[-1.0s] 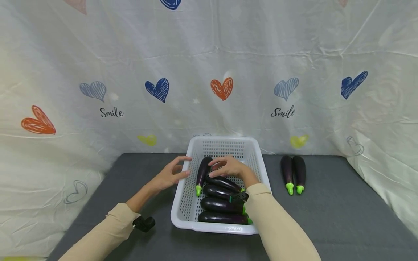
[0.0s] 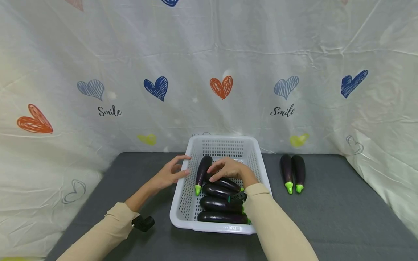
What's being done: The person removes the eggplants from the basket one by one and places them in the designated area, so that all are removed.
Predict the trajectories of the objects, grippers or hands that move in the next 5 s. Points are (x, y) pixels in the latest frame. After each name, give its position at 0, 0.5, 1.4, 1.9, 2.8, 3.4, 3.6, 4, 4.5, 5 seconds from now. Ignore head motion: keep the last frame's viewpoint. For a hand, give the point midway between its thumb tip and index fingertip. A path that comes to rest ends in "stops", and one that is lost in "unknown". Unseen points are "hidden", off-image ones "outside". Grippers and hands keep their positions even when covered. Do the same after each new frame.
purple eggplant with green stem: (225, 183) (224, 181) (221, 165) (221, 165) (225, 159) (228, 156) (231, 154) (235, 153) (242, 153) (248, 153)
right hand: (208, 177) (208, 173) (210, 151) (210, 147) (219, 146) (223, 142) (226, 140) (231, 140) (238, 140) (244, 140)

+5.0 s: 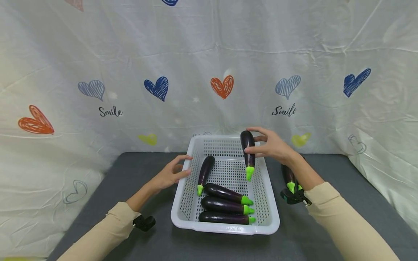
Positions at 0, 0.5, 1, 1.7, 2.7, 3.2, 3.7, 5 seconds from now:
purple eggplant with green stem: (249, 153) (256, 155) (265, 155) (282, 149) (306, 160) (313, 162) (313, 167) (309, 170)
right hand: (245, 140) (252, 143) (264, 144) (282, 139) (308, 148) (314, 152) (315, 157) (312, 163)

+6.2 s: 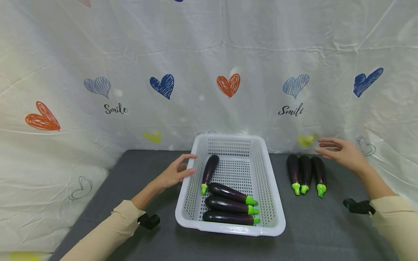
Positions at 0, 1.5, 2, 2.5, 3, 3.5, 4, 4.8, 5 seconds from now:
right hand: (317, 145) (274, 153) (264, 152) (249, 153) (237, 170) (229, 176) (224, 182) (219, 190) (219, 190)

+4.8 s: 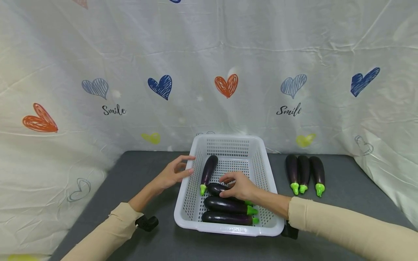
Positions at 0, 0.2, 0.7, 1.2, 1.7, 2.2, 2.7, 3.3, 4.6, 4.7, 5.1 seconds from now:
purple eggplant with green stem: (230, 193) (230, 193) (229, 190) (229, 186) (232, 180) (235, 176) (239, 173) (244, 170) (266, 160) (267, 161) (279, 162)
right hand: (218, 190) (218, 190) (217, 184) (220, 179) (225, 171) (229, 165) (236, 157) (243, 152) (267, 147) (269, 147) (280, 148)

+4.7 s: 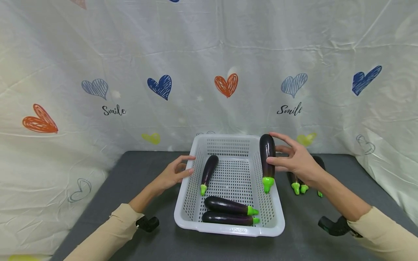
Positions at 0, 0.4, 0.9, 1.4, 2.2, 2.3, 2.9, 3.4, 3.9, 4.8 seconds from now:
purple eggplant with green stem: (268, 161) (280, 162) (295, 172) (310, 176) (328, 176) (330, 175) (332, 172) (330, 175) stops
right hand: (269, 147) (280, 148) (295, 157) (312, 162) (330, 162) (332, 161) (336, 161) (335, 166) (334, 167) (345, 153)

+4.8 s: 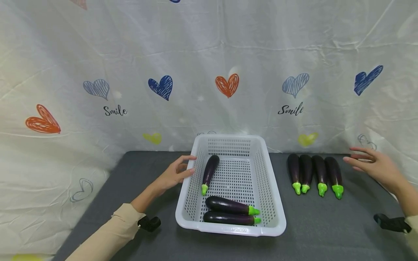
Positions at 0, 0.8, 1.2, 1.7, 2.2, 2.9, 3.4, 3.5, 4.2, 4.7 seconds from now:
right hand: (347, 153) (318, 147) (293, 150) (271, 164) (252, 174) (228, 190) (219, 196) (218, 197) (213, 204) (212, 198)

